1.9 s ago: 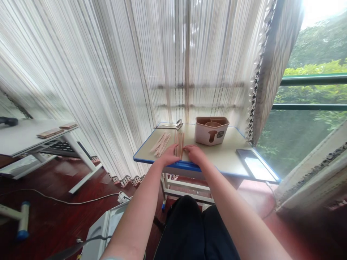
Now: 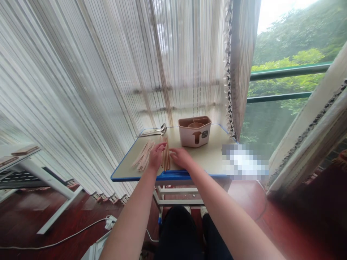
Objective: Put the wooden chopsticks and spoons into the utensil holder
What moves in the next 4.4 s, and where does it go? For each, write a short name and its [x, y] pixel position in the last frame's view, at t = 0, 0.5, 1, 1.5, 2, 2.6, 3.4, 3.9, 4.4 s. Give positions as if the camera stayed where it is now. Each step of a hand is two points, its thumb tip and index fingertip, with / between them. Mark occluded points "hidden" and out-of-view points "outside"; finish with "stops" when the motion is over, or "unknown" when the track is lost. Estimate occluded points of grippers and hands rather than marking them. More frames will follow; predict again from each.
brown wooden chopstick: [169, 154] [171, 151] [172, 143] [185, 90] [196, 92] [192, 101] [192, 113] stops
left hand: [162, 146]/[166, 143] [160, 145]/[164, 145] [156, 132]/[156, 133] [186, 84]/[185, 85] [197, 84]/[198, 84] [193, 92]/[192, 92] [194, 107]/[193, 107] [193, 112]/[192, 112] [191, 112]/[192, 111]
right hand: [171, 154]/[169, 151] [171, 156]/[173, 155] [176, 146]/[175, 150] [189, 111]/[187, 114] [196, 106]/[195, 110] [192, 111]/[191, 114] [193, 117]/[191, 119] [193, 120]/[192, 120] [192, 120]/[191, 120]

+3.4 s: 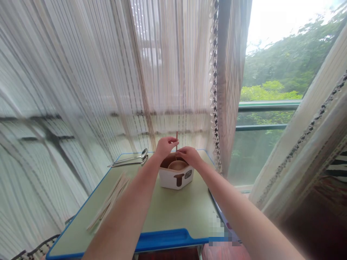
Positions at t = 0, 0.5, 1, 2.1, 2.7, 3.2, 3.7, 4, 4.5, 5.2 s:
brown wooden chopstick: hidden hidden hidden [136, 206] [145, 198] [128, 200] [120, 210] [116, 212] [172, 144] [174, 139]
left hand: [178, 142]/[178, 141] [177, 149]/[177, 147] [175, 149]/[176, 147] [126, 212]/[129, 204] [131, 205]/[131, 195] [125, 205]/[131, 203] [124, 207]/[128, 207] [120, 209]/[126, 209] [172, 146]/[174, 143] [175, 130]/[176, 129]
right hand: [178, 152]/[176, 153] [178, 156]/[177, 155] [176, 156]/[176, 155] [141, 218]/[139, 216] [149, 209]/[154, 205] [148, 210]/[148, 209] [142, 219]/[142, 218] [140, 221]/[139, 221] [174, 164]/[172, 165] [177, 153]/[176, 155]

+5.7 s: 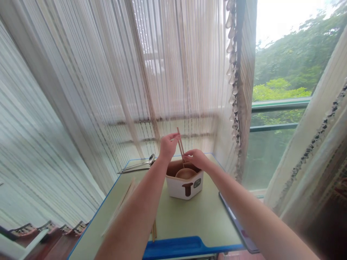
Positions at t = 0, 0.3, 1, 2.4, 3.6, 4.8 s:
brown wooden chopstick: [182, 147] [183, 148] [180, 157] stops
brown wooden chopstick: hidden hidden hidden [151, 204] [140, 201] [163, 158]
left hand: [181, 135]/[180, 134] [182, 137]/[182, 137] [181, 144]/[181, 138] [139, 208]/[143, 201] [137, 202]/[142, 205] [165, 165]/[166, 166]
right hand: [184, 156]/[183, 158] [184, 156]/[183, 159] [185, 160]/[182, 163] [155, 223]/[153, 219] [160, 213]/[159, 216] [178, 186]/[176, 184]

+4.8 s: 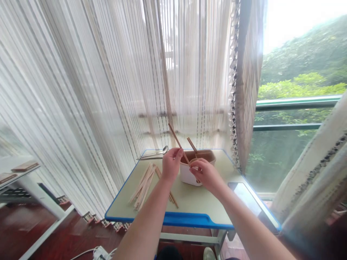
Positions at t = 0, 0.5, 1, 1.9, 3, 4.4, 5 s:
brown wooden chopstick: [180, 146] [198, 128] [195, 129] [191, 141] [194, 144] [193, 147] [193, 147]
left hand: [183, 151]/[183, 152] [201, 129]/[200, 129] [198, 130]/[197, 128] [188, 130]/[187, 128] [194, 138]/[194, 137] [148, 178]/[149, 173] [158, 191]/[163, 184]
right hand: [192, 169]/[190, 169] [204, 148]/[203, 148] [199, 147]/[198, 147] [194, 149]/[193, 150] [196, 148]/[195, 149] [166, 194]/[163, 192] [170, 194]/[169, 189]

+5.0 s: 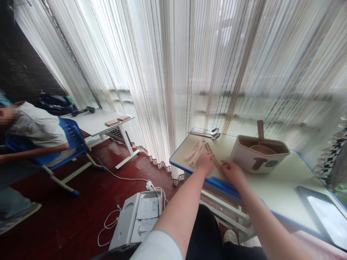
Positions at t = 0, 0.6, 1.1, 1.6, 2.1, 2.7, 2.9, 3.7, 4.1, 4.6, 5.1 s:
brown wooden chopstick: [216, 160] [219, 156] [219, 153] [210, 155] [212, 153] [264, 125] [274, 114] [265, 113] [268, 117] [267, 122] [266, 127]
left hand: [211, 160]/[216, 157] [210, 160]/[216, 160] [211, 153]/[210, 152] [208, 153]/[209, 153] [214, 155]/[214, 157] [267, 127]/[263, 128] [278, 116]/[273, 117] [271, 116]/[270, 115] [272, 117]/[270, 119] [273, 117]/[271, 120] [273, 117]/[267, 120]
right hand: [222, 166]/[220, 163] [223, 168]/[223, 170] [227, 167]/[224, 168] [223, 170]/[220, 171] [225, 170]/[221, 171] [271, 152]/[264, 156] [283, 142]/[277, 147] [267, 137]/[267, 139] [268, 138]/[267, 139] [268, 136]/[265, 136] [270, 139]/[266, 136]

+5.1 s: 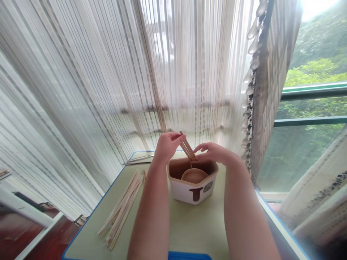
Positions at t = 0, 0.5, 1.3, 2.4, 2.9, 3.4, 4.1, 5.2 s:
brown wooden chopstick: [147, 192] [147, 192] [147, 192] [145, 187] [137, 197] [148, 162] [198, 130] [190, 137]
left hand: [187, 136]/[186, 138] [186, 137]/[186, 137] [122, 194]/[132, 186] [138, 201]/[139, 196] [133, 203]/[140, 204] [147, 189]/[153, 182] [198, 142]/[198, 146] [182, 133]/[183, 129]
right hand: [197, 158]/[194, 154] [197, 158]/[196, 156] [143, 216]/[144, 212] [157, 213]/[157, 214] [156, 218]/[154, 219] [171, 213]/[172, 204] [198, 154]/[196, 158] [195, 153]/[193, 155]

